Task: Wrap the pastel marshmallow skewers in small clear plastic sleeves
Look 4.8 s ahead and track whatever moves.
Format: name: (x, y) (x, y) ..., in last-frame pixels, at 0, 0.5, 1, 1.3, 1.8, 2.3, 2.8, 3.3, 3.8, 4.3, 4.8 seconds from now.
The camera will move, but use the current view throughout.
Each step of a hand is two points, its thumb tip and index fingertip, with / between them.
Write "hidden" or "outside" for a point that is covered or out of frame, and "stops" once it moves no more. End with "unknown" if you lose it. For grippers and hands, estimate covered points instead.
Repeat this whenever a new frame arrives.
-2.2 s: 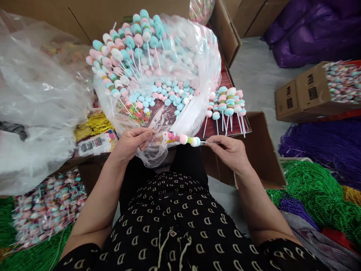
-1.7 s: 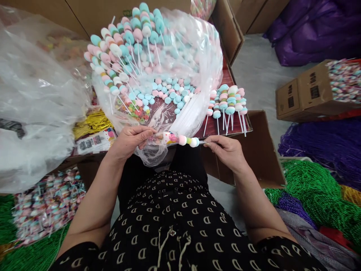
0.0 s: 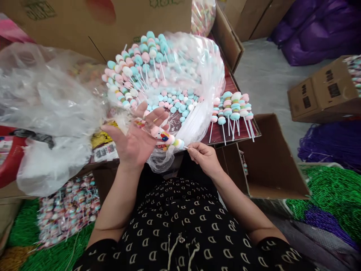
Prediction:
pastel marshmallow skewer: (168, 139) (163, 137) (158, 134) (153, 134) (153, 138) (152, 135) (154, 137) (154, 135) (151, 132) (151, 136) (151, 139)
clear printed plastic sleeve: (151, 129) (147, 125) (140, 119) (133, 121) (133, 124) (133, 123) (130, 122) (135, 122) (132, 119) (132, 126) (133, 130)
left hand: (117, 112)/(151, 104) (149, 117)/(155, 120) (153, 127)/(157, 117) (123, 114)/(133, 105) (136, 116)/(144, 122) (154, 128)/(157, 131) (135, 118)/(140, 119) (152, 125)/(155, 125) (144, 128)/(150, 120) (146, 122)/(149, 127) (123, 119)/(131, 118)
right hand: (188, 148)/(187, 151) (180, 150)/(176, 151) (174, 148)/(169, 151) (172, 148)/(169, 148) (173, 150)/(169, 153) (170, 149)/(166, 155) (170, 149)/(167, 147) (170, 148)/(166, 149) (170, 148)/(167, 149) (172, 151)/(168, 151) (173, 150)/(170, 154)

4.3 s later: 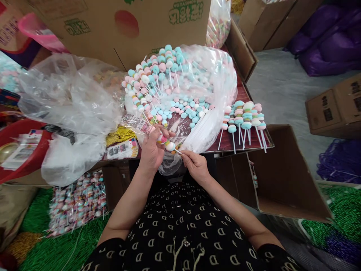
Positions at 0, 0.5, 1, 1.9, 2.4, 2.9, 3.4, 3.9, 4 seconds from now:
left hand: (160, 126)/(162, 130) (140, 122)/(146, 121) (140, 119)/(146, 123) (143, 126)/(153, 126) (155, 128)/(162, 129) (148, 128)/(156, 129) (143, 126)/(152, 125) (155, 130)/(163, 133) (154, 132)/(163, 133)
right hand: (181, 155)/(176, 155) (183, 154)/(179, 158) (183, 156)/(179, 161) (176, 159)/(173, 159) (175, 157)/(171, 158) (174, 157)/(170, 161) (174, 156)/(170, 158) (175, 155)/(170, 151) (174, 153)/(169, 151)

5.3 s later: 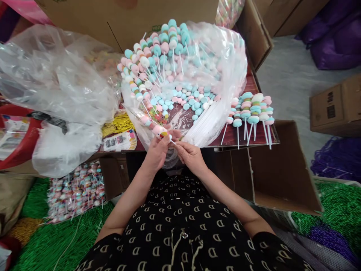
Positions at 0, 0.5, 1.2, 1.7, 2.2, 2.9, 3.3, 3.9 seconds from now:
pastel marshmallow skewer: (161, 132) (163, 135) (166, 131) (168, 130) (167, 127) (175, 132) stops
clear printed plastic sleeve: (149, 123) (150, 125) (155, 119) (161, 117) (161, 114) (176, 117) stops
left hand: (168, 133)/(169, 129) (151, 117)/(156, 119) (168, 126)/(171, 125) (170, 128)/(173, 130) (172, 132)/(173, 134) (177, 137)/(179, 140) (181, 138)/(179, 140) (180, 138)/(179, 141)
right hand: (175, 146)/(169, 146) (178, 147)/(173, 144) (177, 145)/(172, 141) (175, 152)/(172, 148) (176, 148)/(172, 147) (180, 134)/(177, 134) stops

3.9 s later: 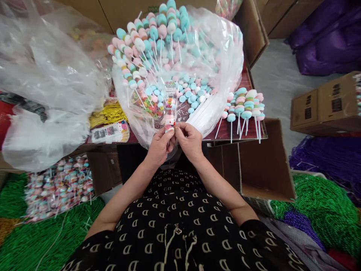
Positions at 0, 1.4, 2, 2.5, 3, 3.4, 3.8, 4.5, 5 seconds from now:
clear printed plastic sleeve: (170, 106) (173, 109) (175, 107) (178, 109) (181, 114) (175, 106) (177, 107) (176, 109) (174, 111)
left hand: (176, 130)/(174, 133) (175, 130)/(172, 125) (175, 128)/(172, 124) (174, 129)/(176, 127) (173, 127)/(170, 122) (171, 129)/(167, 123) (174, 128)/(168, 123) (172, 132)/(171, 132) (172, 131)/(171, 131)

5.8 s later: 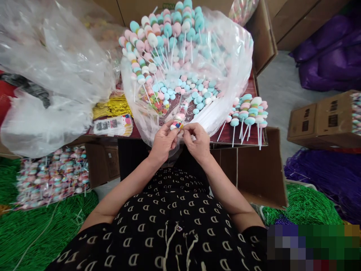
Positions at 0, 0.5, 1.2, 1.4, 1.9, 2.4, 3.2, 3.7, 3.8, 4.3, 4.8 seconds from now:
left hand: (180, 128)/(177, 121) (177, 125)/(178, 122) (179, 125)/(177, 122) (178, 127)/(176, 123) (176, 127)/(176, 125) (177, 128)/(176, 124) (179, 131)/(178, 130) (178, 131)/(180, 127) (177, 131)/(180, 125) (179, 129)/(178, 118) (180, 127)/(176, 120)

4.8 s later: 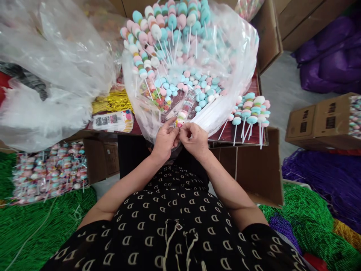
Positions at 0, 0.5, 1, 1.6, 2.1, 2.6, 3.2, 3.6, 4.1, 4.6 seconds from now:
pastel marshmallow skewer: (180, 120) (182, 119) (170, 103) (169, 106) (169, 107) (166, 108) (166, 110) (173, 122) (167, 117) (124, 112)
clear printed plastic sleeve: (186, 108) (191, 109) (171, 94) (167, 96) (163, 98) (162, 99) (163, 102) (173, 115) (172, 110) (124, 104)
left hand: (182, 124)/(178, 117) (175, 124)/(177, 114) (173, 112)/(171, 109) (168, 121)/(167, 126) (172, 128)/(173, 133) (175, 108)/(177, 115) (175, 115)/(174, 127) (180, 131)/(176, 145) (170, 127)/(168, 130) (123, 118)/(125, 126)
right hand: (182, 129)/(181, 132) (177, 131)/(175, 133) (177, 127)/(174, 125) (173, 126)/(172, 129) (176, 127)/(170, 118) (174, 130)/(167, 123) (169, 131)/(162, 128) (179, 113)/(165, 112) (163, 116)/(165, 110) (122, 107)/(124, 110)

